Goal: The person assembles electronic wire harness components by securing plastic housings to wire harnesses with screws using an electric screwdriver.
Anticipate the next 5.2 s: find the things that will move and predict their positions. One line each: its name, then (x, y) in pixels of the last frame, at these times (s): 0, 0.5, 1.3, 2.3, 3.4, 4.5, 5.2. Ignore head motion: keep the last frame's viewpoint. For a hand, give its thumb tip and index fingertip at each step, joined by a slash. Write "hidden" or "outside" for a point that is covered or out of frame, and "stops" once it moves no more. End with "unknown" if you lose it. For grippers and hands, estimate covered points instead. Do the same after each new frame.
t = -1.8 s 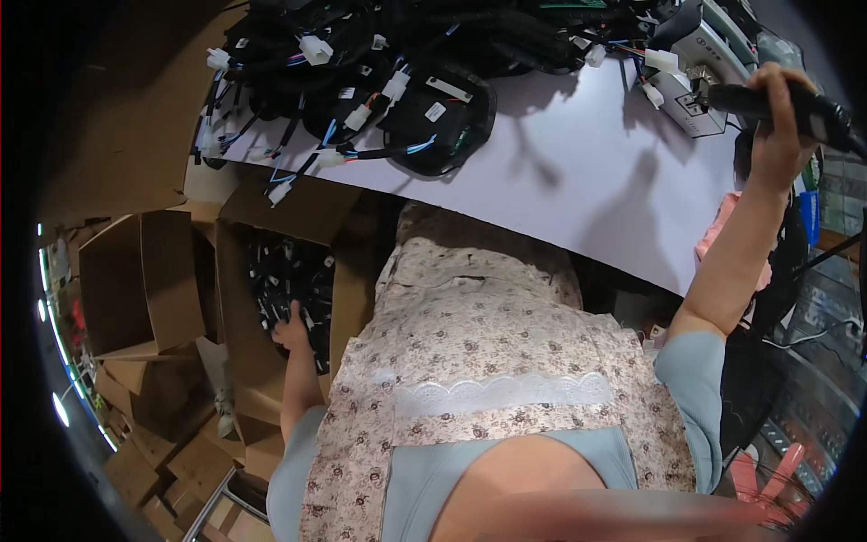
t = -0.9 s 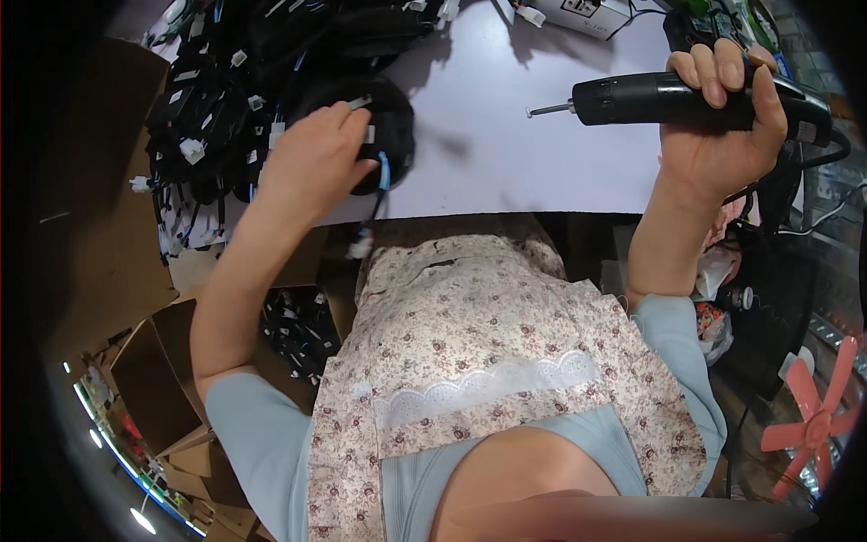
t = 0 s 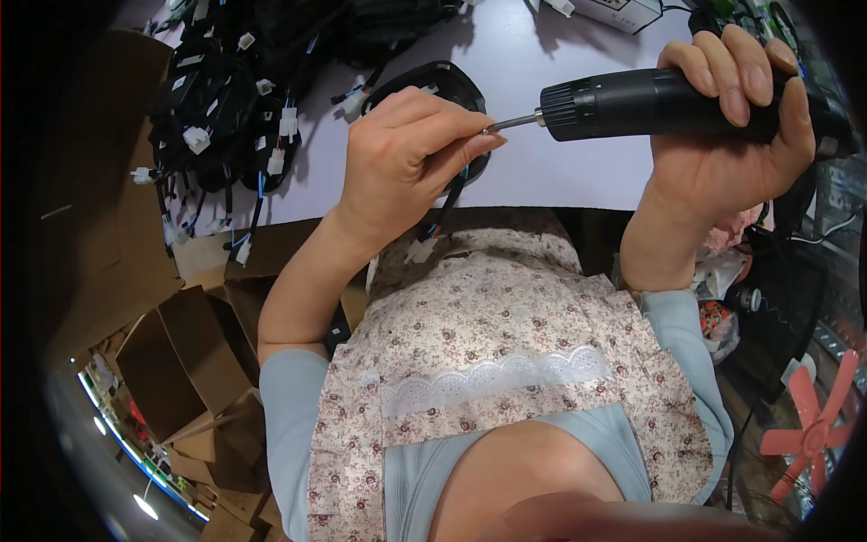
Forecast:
black electric screwdriver: (684, 106) (685, 110) (667, 90) (614, 48) (619, 42) (632, 72) (638, 93)
left hand: (493, 145)/(486, 127) (495, 142)/(489, 127) (429, 167)/(418, 113) (438, 159)/(418, 117) (443, 161)/(423, 119) (447, 158)/(418, 105) (463, 136)/(456, 125)
right hand: (802, 109)/(786, 73) (801, 118)/(791, 87) (756, 66)/(737, 29) (541, 25)/outside (574, 25)/outside (717, 68)/(702, 28) (743, 85)/(727, 44)

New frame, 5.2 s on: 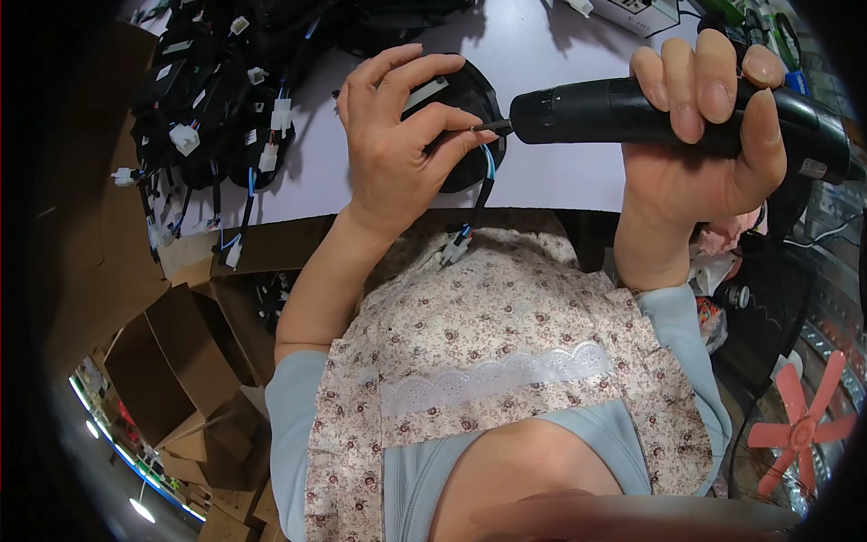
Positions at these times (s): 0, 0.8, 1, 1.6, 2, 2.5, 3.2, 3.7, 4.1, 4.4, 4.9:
black electric screwdriver: (675, 115) (670, 79) (675, 84) (666, 84) (665, 77) (549, 19) (762, 23) outside (654, 74) (636, 65) (618, 73)
black housing with blue wires: (440, 122) (439, 122) (443, 124) (438, 120) (439, 119) (443, 120) (559, 123) (567, 116) (558, 122) (556, 123) (554, 128)
left hand: (471, 135)/(466, 123) (441, 173)/(403, 122) (441, 172)/(411, 121) (444, 169)/(410, 119) (447, 168)/(410, 121) (448, 161)/(416, 116) (539, 166)/(528, 98) (533, 151)/(528, 97) stops
right hand: (775, 123)/(770, 85) (683, 45)/(690, 21) (672, 50)/(679, 25) (629, 39)/(652, 21) (598, 19)/(621, 3) (459, 51)/(468, 22) unknown

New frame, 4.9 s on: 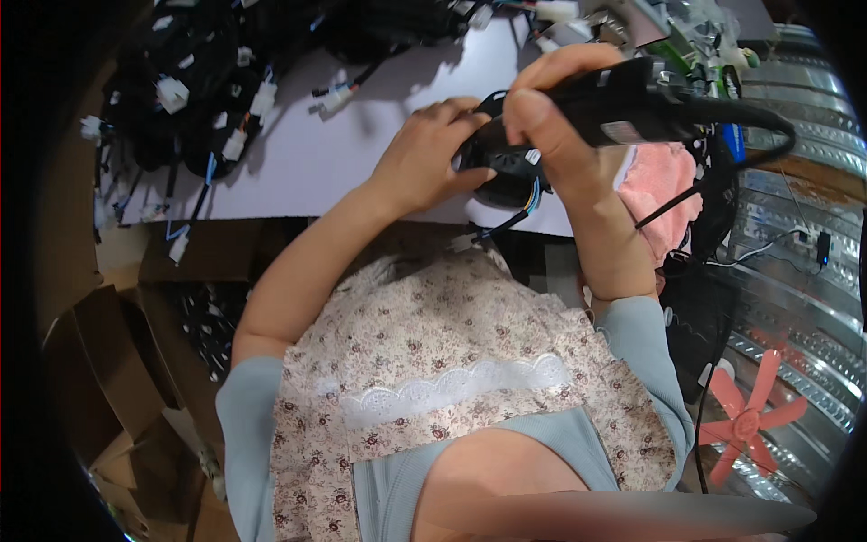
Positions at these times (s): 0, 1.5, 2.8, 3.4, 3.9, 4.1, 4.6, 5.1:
black electric screwdriver: (589, 111) (653, 120) (683, 177) (662, 172) (675, 180) (665, 175) (661, 167) (638, 141)
black housing with red wires: hidden (192, 14) (461, 145) (456, 143) (459, 147) (463, 149) (464, 149) (471, 153)
left hand: (481, 177)/(483, 124) (157, 19)/(149, 22) (464, 170)/(458, 118) (467, 188)/(451, 130) (450, 183)/(451, 133) (458, 186)/(452, 136) stops
right hand: (519, 109)/(536, 79) (696, 101)/(702, 87) (699, 150)/(704, 141) (628, 128)/(645, 117) (656, 141)/(671, 133) (633, 131)/(651, 122) (614, 124)/(628, 118) (561, 134)/(585, 111)

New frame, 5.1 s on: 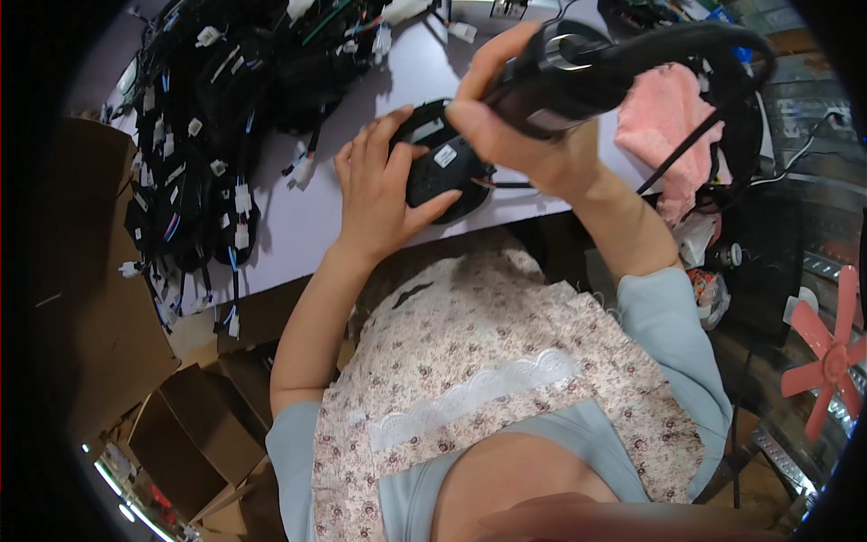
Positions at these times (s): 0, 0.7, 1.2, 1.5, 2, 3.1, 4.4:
black electric screwdriver: (549, 84) outside outside (536, 67) (441, 95) (682, 42) outside
black housing with red wires: (442, 163) (459, 148) (463, 147) (464, 147) (464, 150) (287, 375) hidden
left hand: (448, 195)/(418, 154) (449, 192)/(417, 137) (453, 187)/(421, 137) (453, 185)/(424, 140) (454, 184)/(428, 140) (297, 373)/(290, 387) (173, 176)/(168, 171)
right hand: (458, 123)/(466, 88) outside outside (562, 17)/outside (400, 94)/(401, 55) (721, 12)/(723, 0) outside

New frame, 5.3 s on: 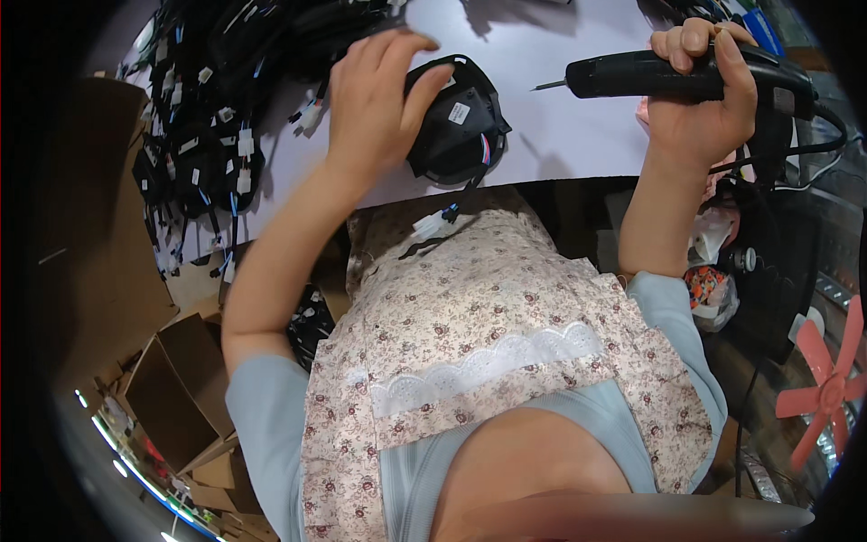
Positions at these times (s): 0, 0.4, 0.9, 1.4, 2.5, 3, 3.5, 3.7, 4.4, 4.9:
black electric screwdriver: (688, 77) (663, 68) (618, 58) (601, 47) outside (442, 39) (409, 38) (417, 45) (701, 21) outside
black housing with pink and blue wires: (454, 119) (447, 122) (445, 115) (446, 115) (455, 106) (462, 107) (462, 107) (459, 107) (281, 324) hidden
left hand: (449, 83)/(435, 51) (458, 157)/(436, 106) (457, 154)/(439, 104) (462, 150)/(437, 102) (447, 150)/(414, 97) (451, 145)/(422, 95) (453, 141)/(424, 94) (455, 141)/(426, 95) (294, 329)/(282, 338) (148, 182)/(123, 167)
right hand: (731, 54)/(727, 37) (690, 31)/(687, 5) (575, 16)/outside (505, 30)/(527, 2) unknown

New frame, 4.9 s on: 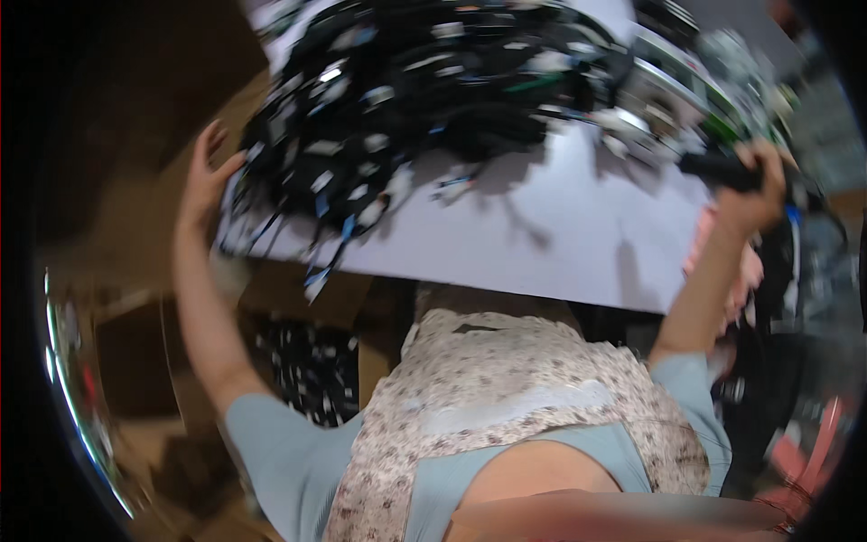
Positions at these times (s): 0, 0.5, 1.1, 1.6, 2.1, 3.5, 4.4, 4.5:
black electric screwdriver: (738, 173) (729, 125) (716, 109) (720, 217) (696, 230) (748, 171) (701, 183) (652, 197)
black housing with blue wires: (267, 143) (274, 137) (222, 142) (523, 210) (536, 217) (550, 221) (562, 221) (555, 222)
left hand: (241, 155)/(220, 123) (255, 150)/(266, 103) (219, 126)/(213, 107) (526, 203)/(486, 166) (526, 245)/(527, 196) (554, 254)/(542, 206) (545, 250)/(530, 207) (540, 252)/(524, 210)
right hand: (756, 158)/(770, 150) (725, 95)/(729, 97) (702, 78)/(704, 73) (743, 196)/(751, 184) (682, 195)/(690, 184) (764, 138)/(769, 141) (730, 152)/(737, 134) (670, 168)/(663, 142)

